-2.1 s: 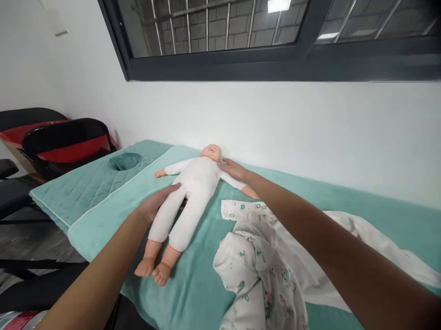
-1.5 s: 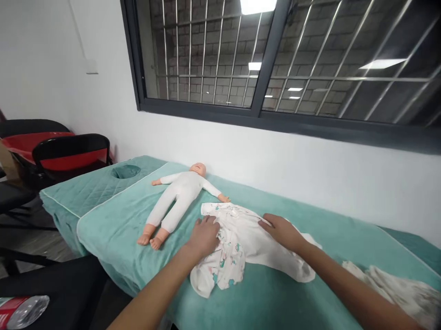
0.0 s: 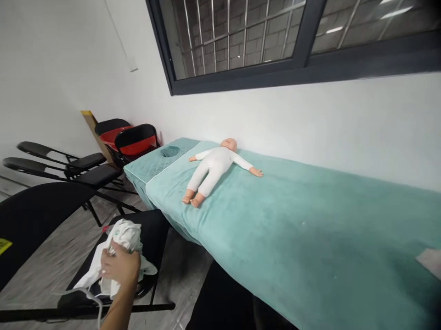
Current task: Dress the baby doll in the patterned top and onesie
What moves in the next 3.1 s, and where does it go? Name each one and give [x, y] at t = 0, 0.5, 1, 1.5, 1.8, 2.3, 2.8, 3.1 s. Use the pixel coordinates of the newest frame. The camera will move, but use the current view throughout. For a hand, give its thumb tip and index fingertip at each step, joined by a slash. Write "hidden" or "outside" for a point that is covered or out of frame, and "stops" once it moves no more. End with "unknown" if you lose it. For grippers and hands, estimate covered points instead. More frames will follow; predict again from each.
cream patterned baby top: [431, 262] [431, 262] outside outside [333, 232] [347, 211] [310, 240] [302, 223]

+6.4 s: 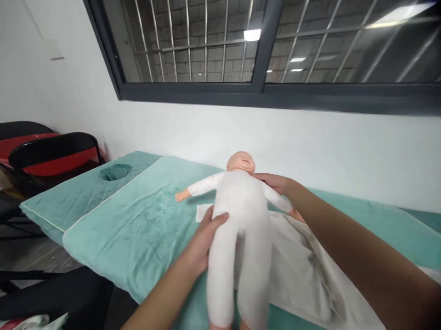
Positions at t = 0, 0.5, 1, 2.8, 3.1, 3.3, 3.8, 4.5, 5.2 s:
baby doll: [240, 209] [307, 257] [297, 239] [285, 240] [279, 244] [287, 250] [278, 229] [257, 227] [278, 267]
cream patterned baby top: [296, 266] [296, 266] [251, 258] [283, 263] [291, 267] [290, 264] [290, 263] [294, 269] [302, 263]
left hand: [229, 215]/[227, 205] [283, 259]/[274, 249] [239, 214]/[231, 219] [258, 192]/[256, 202] [287, 216]/[280, 218] [308, 247]/[301, 238] [325, 241]/[334, 232] [294, 223]/[300, 224] [301, 222]/[305, 223]
right hand: [248, 176]/[239, 186] [302, 210]/[299, 207] [238, 232]/[239, 225] [293, 227]/[297, 218] [291, 228]/[289, 235] [292, 229]/[293, 238] [284, 248]/[273, 235] [338, 242]/[346, 256] [309, 252]/[303, 228]

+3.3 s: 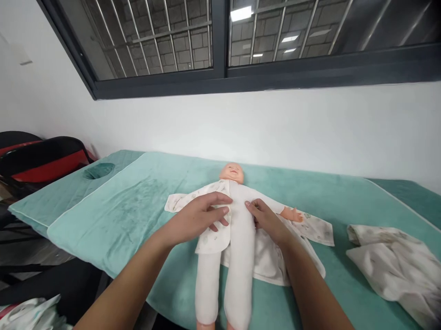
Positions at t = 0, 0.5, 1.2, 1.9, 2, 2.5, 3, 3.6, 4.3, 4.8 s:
baby doll: [236, 220] [224, 202] [206, 202] [214, 231] [214, 231] [207, 228] [212, 219] [216, 219] stops
cream patterned baby top: [231, 229] [242, 231] [249, 237] [239, 226] [230, 223] [216, 219] [222, 211] [222, 209] [221, 203] [221, 203]
cream patterned footed pants: [396, 266] [396, 266] [396, 266] [396, 266] [396, 266] [396, 266] [396, 266] [396, 266] [405, 265] [338, 321]
left hand: [231, 210]/[235, 205] [270, 209]/[279, 200] [248, 197]/[256, 198] [252, 195]/[256, 195] [241, 191]/[246, 192] [202, 199]/[203, 199] [200, 204]/[205, 203] [201, 218]/[207, 208] [216, 199]/[213, 190] [285, 304]/[282, 239]
right hand: [247, 203]/[251, 212] [235, 220]/[232, 210] [285, 210]/[292, 221] [241, 217]/[243, 198] [228, 229]/[226, 206] [244, 217]/[245, 208] [257, 213]/[263, 200] [259, 202]/[254, 191] [372, 265]/[362, 251] [388, 245]/[356, 233]

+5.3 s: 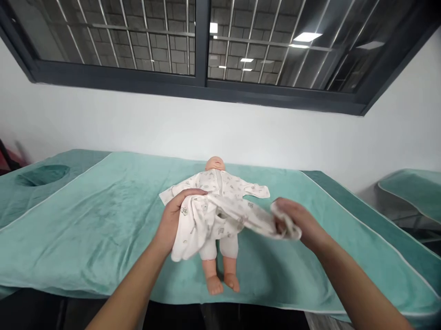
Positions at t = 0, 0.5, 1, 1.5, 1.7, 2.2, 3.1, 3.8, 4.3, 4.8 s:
cream patterned footed pants: [224, 218] [208, 241] [205, 245] [202, 255] [201, 251] [209, 240] [222, 292] [239, 296] [226, 254] [218, 246]
left hand: [202, 207]/[206, 197] [193, 233]/[205, 234] [201, 233]/[213, 232] [219, 202]/[216, 204] [209, 183]/[205, 184] [216, 184]/[221, 184] [225, 275]/[233, 252] [240, 283]/[244, 274] [225, 217]/[227, 216] [219, 208]/[214, 212]

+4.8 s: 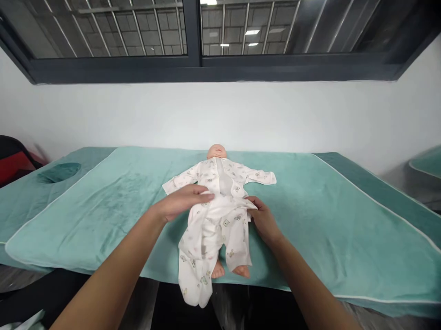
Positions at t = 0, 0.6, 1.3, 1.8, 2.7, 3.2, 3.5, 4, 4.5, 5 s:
cream patterned footed pants: [217, 234] [213, 230] [212, 241] [209, 253] [214, 261] [209, 246] [208, 249] [208, 245] [204, 240] [209, 241]
left hand: [214, 197]/[210, 201] [221, 190]/[222, 195] [214, 215]/[213, 219] [197, 221]/[203, 216] [191, 238]/[196, 250] [208, 202]/[201, 194] [203, 189]/[202, 189] [195, 213]/[195, 214] [197, 193]/[196, 195] [202, 207]/[203, 201]
right hand: [243, 209]/[242, 204] [222, 204]/[223, 206] [219, 197]/[214, 204] [207, 222]/[214, 226] [206, 230]/[214, 229] [219, 201]/[223, 202] [225, 181]/[230, 185] [234, 204]/[235, 205] [219, 217]/[222, 218] [233, 197]/[238, 203]

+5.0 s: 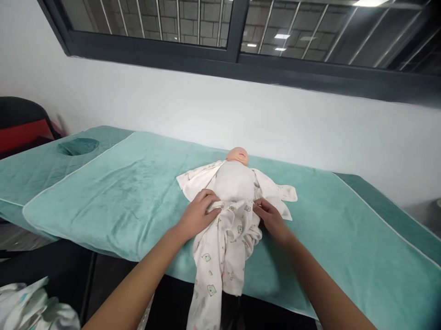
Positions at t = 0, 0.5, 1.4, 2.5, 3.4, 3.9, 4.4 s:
baby doll: [233, 194] [233, 194] [233, 194] [233, 194] [237, 178] stops
cream patterned footed pants: [224, 246] [235, 244] [229, 243] [230, 244] [230, 221] [232, 222] [237, 222]
left hand: [220, 209]/[221, 203] [234, 205]/[228, 210] [220, 190]/[214, 193] [217, 197]/[219, 192] [218, 179]/[218, 183] [216, 192]/[219, 187] [220, 181]/[214, 182]
right hand: [253, 204]/[256, 212] [258, 197]/[266, 210] [250, 217]/[253, 218] [255, 199]/[254, 198] [256, 182]/[254, 190] [252, 193]/[255, 193] [253, 189]/[257, 186]

